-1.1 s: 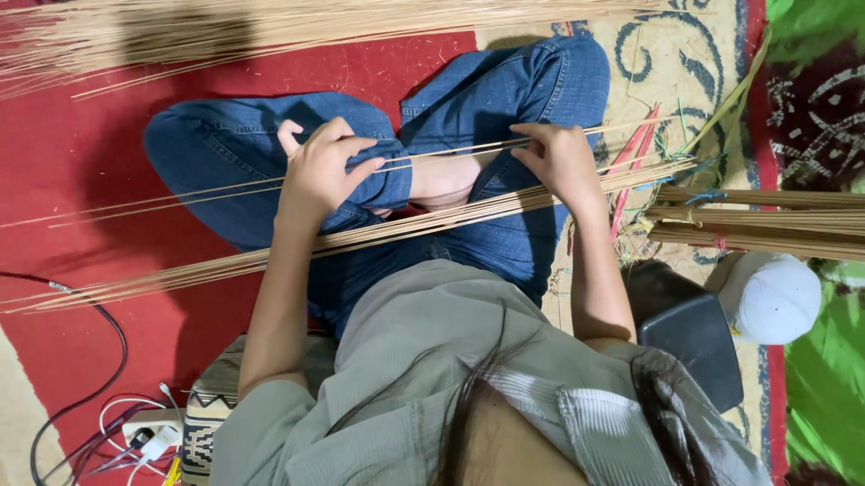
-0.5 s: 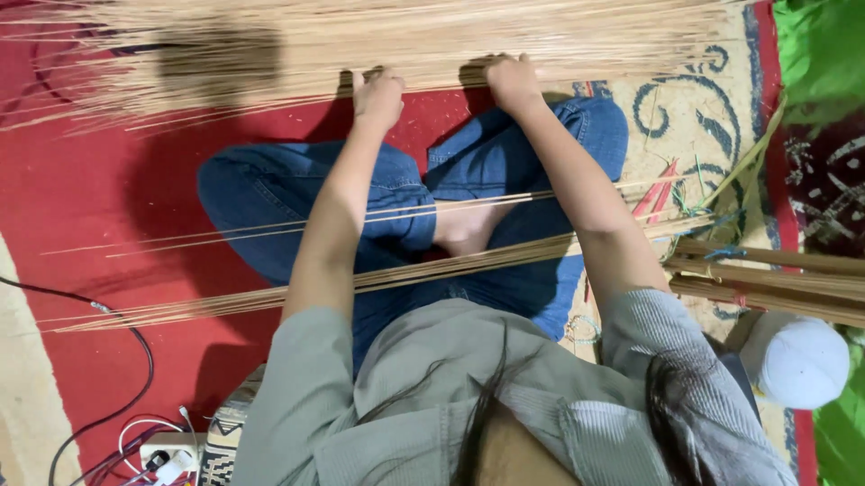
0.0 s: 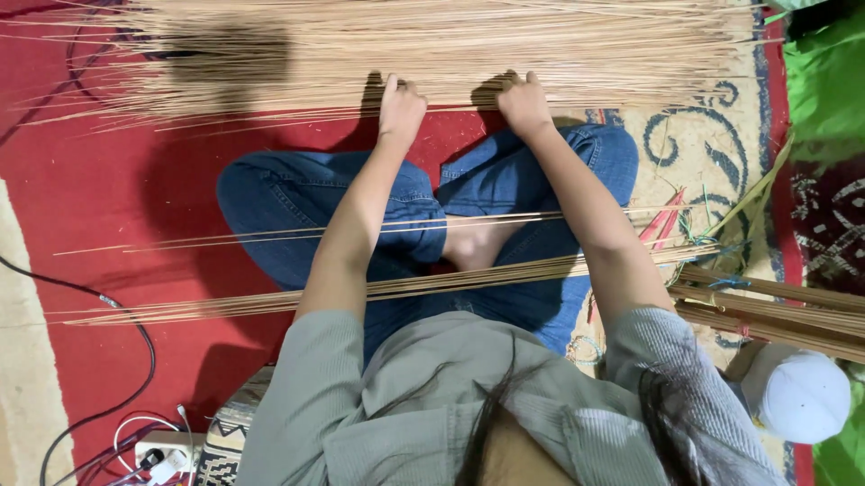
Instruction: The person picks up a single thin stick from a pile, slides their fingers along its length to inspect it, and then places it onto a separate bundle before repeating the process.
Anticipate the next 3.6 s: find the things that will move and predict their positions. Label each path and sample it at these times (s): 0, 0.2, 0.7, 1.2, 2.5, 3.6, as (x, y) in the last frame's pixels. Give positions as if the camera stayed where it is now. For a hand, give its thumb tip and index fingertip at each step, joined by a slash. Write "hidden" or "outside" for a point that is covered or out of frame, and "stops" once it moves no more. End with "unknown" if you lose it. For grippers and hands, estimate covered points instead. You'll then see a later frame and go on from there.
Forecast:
thin bamboo stick: hidden hidden (542, 139) (528, 189) (380, 188) (447, 189)
left hand: (409, 107)/(413, 113) (402, 97)/(406, 105) (427, 140)/(421, 134) (378, 172)/(341, 143) (415, 191)/(436, 175) (382, 187)/(404, 188)
right hand: (507, 104)/(506, 106) (513, 99)/(507, 97) (583, 139)/(586, 139) (669, 208)/(684, 203) (663, 222)/(636, 207) (764, 223)/(733, 209)

